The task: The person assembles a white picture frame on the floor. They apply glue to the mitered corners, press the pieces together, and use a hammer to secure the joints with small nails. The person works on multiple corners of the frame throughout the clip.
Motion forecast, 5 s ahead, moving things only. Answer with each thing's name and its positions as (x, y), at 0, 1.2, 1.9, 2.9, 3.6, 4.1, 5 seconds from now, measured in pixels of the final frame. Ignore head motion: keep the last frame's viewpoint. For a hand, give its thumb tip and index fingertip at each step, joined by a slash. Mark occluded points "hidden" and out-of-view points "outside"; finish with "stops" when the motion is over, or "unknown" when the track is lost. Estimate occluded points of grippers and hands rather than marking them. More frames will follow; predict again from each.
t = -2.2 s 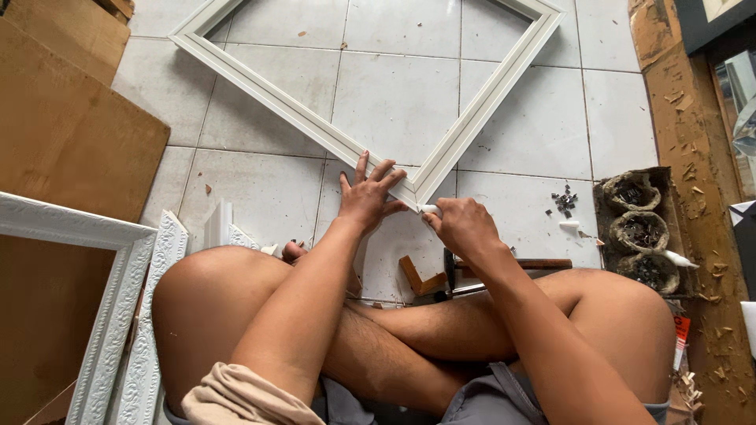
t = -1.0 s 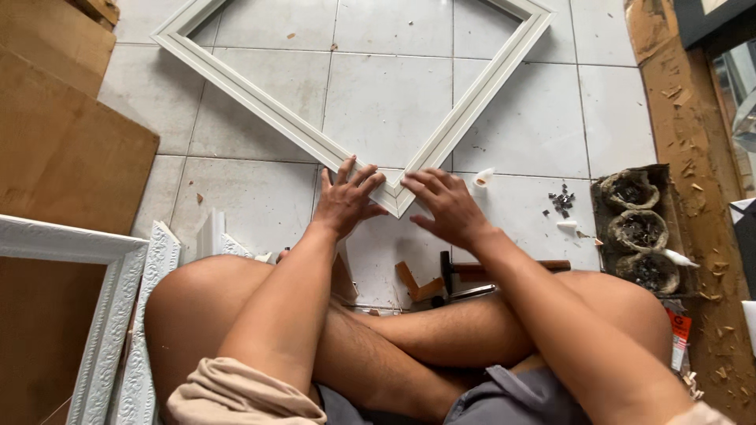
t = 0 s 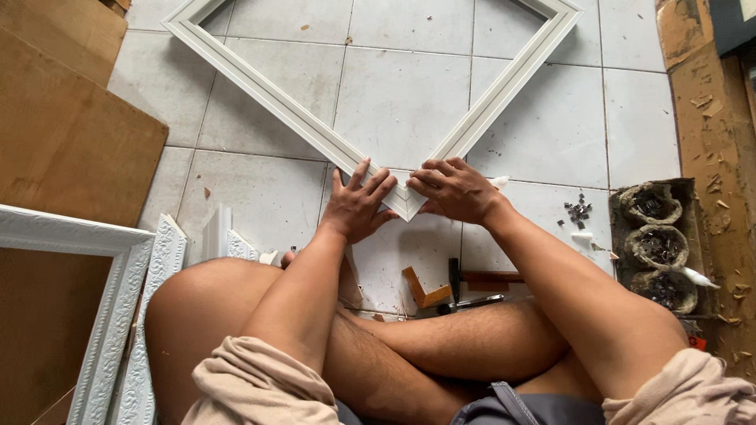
right hand: (417, 212)/(406, 182) (424, 230)/(406, 213) (421, 209)/(409, 178) (412, 215)/(410, 181) (408, 218)/(409, 181) (405, 219)/(410, 181) (410, 217)/(404, 176)

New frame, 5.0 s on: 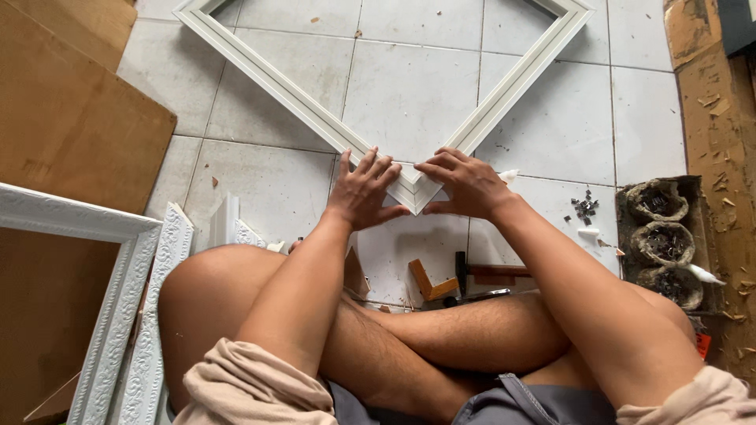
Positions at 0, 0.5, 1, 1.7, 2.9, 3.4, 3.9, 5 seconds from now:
small white glue bottle: (507, 177) (507, 177) (430, 223) (431, 224) (525, 174) (519, 182) (522, 175) (522, 175)
right hand: (421, 211)/(416, 170) (490, 196)/(541, 165) (426, 231)/(436, 226) (426, 230)/(439, 234) (512, 179)/(525, 171) (517, 189)/(538, 178) (431, 204)/(423, 173) (422, 213)/(422, 173)

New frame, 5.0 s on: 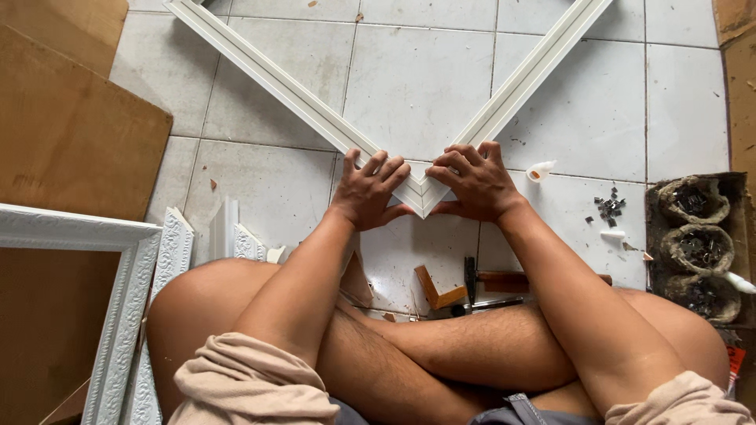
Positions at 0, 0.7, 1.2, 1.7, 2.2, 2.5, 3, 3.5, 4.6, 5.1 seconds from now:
left hand: (416, 211)/(409, 167) (414, 212)/(408, 170) (416, 213)/(407, 170) (417, 213)/(408, 171) (416, 213)/(408, 170) (416, 213)/(409, 170) (417, 213)/(409, 169) (422, 208)/(408, 152) (411, 167)/(413, 188) (405, 201)/(393, 191)
right hand: (428, 214)/(429, 172) (428, 213)/(430, 174) (428, 212)/(430, 174) (429, 211)/(431, 174) (429, 213)/(431, 174) (428, 212)/(430, 175) (428, 214)/(430, 174) (429, 215)/(430, 169) (467, 184)/(456, 165) (589, 214)/(590, 212)

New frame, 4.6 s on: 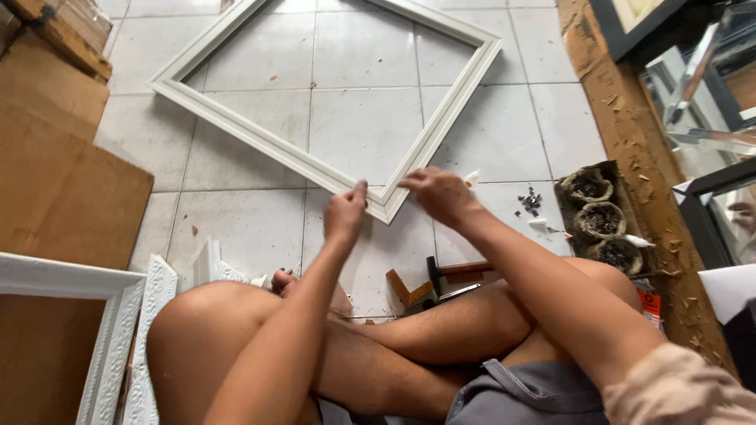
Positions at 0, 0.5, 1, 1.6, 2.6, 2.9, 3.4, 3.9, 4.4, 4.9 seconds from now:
small metal V-nail: hidden hidden hidden hidden (385, 208) (386, 207) (377, 202) (378, 204) (392, 182) (406, 180)
left hand: (368, 185)/(372, 205) (366, 211)/(356, 206) (379, 253)/(370, 212) (383, 242)/(380, 207) (374, 236)/(360, 199) (375, 236)/(360, 199) (359, 213)/(333, 194) (365, 235)/(372, 206) (364, 224)/(368, 202) (361, 227)/(367, 202)
right hand: (416, 197)/(404, 183) (517, 211)/(518, 210) (417, 202)/(422, 198) (394, 184)/(393, 178) (388, 208)/(385, 171) (387, 206)/(389, 171) (398, 196)/(406, 182) (380, 202)/(381, 200) (389, 187)/(395, 169) (390, 187)/(401, 172)

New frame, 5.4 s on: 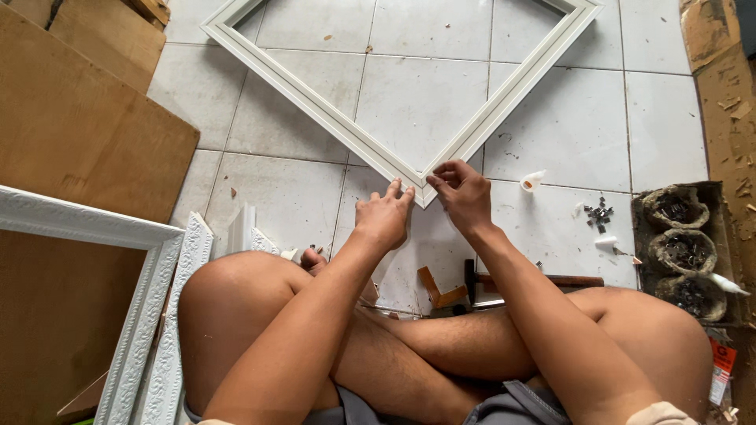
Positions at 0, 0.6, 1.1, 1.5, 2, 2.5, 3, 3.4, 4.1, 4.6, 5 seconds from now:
hammer with wooden handle: (553, 281) (553, 281) (553, 281) (553, 281) (553, 281) (504, 273) (457, 208) (452, 203) (451, 200) (452, 198) (459, 193)
small metal V-nail: (428, 177) (424, 191) (424, 194) (423, 196) (422, 201) (422, 201) (422, 201) (422, 201) (422, 201) hidden hidden
left hand: (397, 220)/(411, 191) (398, 222)/(412, 191) (401, 216)/(412, 192) (398, 221)/(412, 192) (399, 219)/(410, 190) (393, 229)/(409, 195) (402, 234)/(410, 196) stops
right hand: (429, 179)/(434, 173) (429, 194)/(419, 185) (429, 198)/(425, 170) (430, 200)/(425, 165) (440, 195)/(444, 160) (493, 288)/(489, 277) (452, 212)/(445, 180) (441, 212)/(428, 183) (445, 208)/(442, 173) (441, 208)/(445, 181) (456, 209)/(452, 177)

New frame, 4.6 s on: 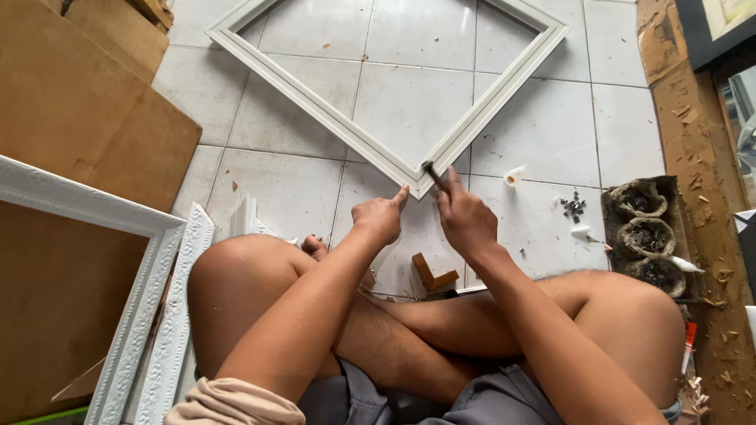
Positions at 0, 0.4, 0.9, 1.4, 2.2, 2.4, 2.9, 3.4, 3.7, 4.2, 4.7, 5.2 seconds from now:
hammer with wooden handle: (444, 188) (451, 183) (443, 191) (444, 193) (473, 246) stops
small metal V-nail: hidden hidden hidden hidden hidden hidden hidden (503, 222) (503, 222) (463, 200) (419, 187) (420, 191)
left hand: (392, 224)/(404, 191) (396, 227)/(403, 192) (390, 224)/(403, 193) (391, 224)/(404, 195) (425, 236)/(432, 199) (435, 246)/(452, 208) (414, 225)/(412, 184) (398, 221)/(404, 185) stops
right hand: (435, 196)/(438, 173) (448, 197)/(445, 168) (439, 206)/(427, 178) (437, 209)/(426, 180) (553, 215)/(552, 215) (582, 214)/(581, 209) (559, 214)/(556, 210) (509, 215)/(506, 219) (510, 225)/(507, 215) (462, 205)/(466, 199) (424, 193)/(417, 186) (424, 194)/(426, 165)

